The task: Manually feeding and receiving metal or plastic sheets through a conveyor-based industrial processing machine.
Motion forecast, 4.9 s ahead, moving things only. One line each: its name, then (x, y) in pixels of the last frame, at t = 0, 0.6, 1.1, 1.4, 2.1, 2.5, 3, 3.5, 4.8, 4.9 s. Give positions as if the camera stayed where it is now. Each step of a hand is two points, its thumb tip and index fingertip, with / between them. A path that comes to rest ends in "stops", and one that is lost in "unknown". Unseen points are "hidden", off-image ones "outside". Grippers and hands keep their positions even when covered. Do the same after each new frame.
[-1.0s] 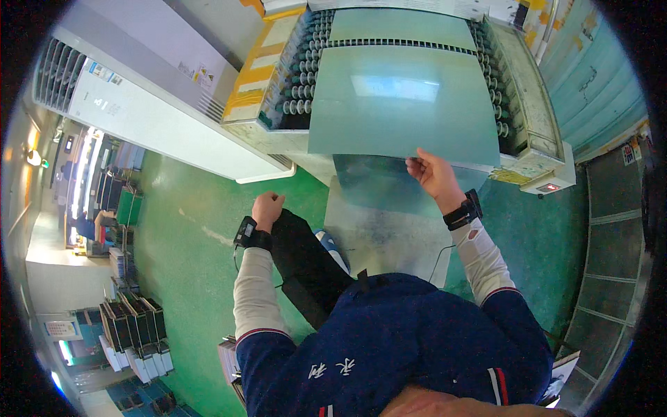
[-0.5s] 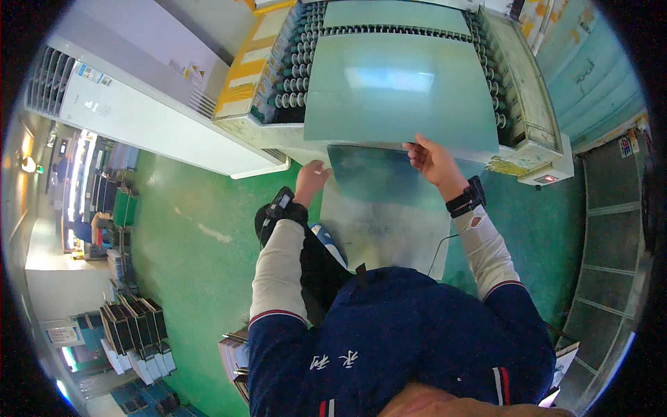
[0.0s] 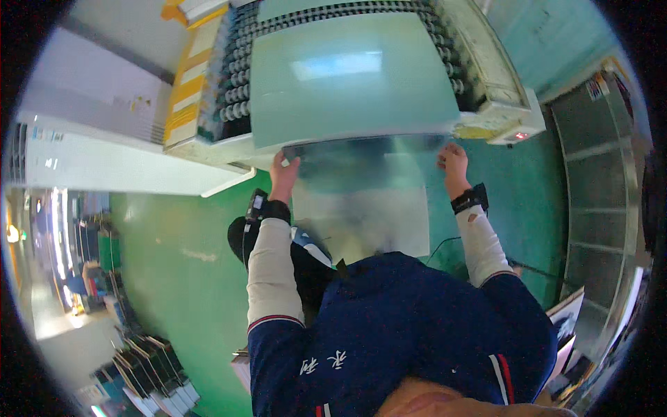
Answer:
pale green glossy sheet: (349, 78) (349, 78) (349, 78) (349, 78) (349, 78) (349, 78) (349, 78) (346, 65) (323, 17) (323, 17)
pale green glossy sheet: (367, 167) (369, 172) (366, 187) (369, 190) (368, 189) (371, 190) (370, 192) (364, 202) (363, 207) (365, 208)
left hand: (300, 160)/(284, 152) (297, 165)/(283, 158) (289, 164)/(284, 167) (289, 163)/(285, 167) (286, 164)/(284, 168) (288, 163)/(282, 170) (286, 166)/(282, 172) (288, 172)/(285, 177) (290, 176)/(288, 182) (290, 176)/(289, 182)
right hand: (440, 150)/(440, 145) (437, 155)/(446, 140) (439, 157)/(447, 143) (441, 163)/(450, 150) (439, 164)/(449, 150) (441, 162)/(451, 149) (443, 160)/(452, 146) (347, 125)/(347, 93) (361, 172)/(371, 171) (363, 174)/(375, 174)

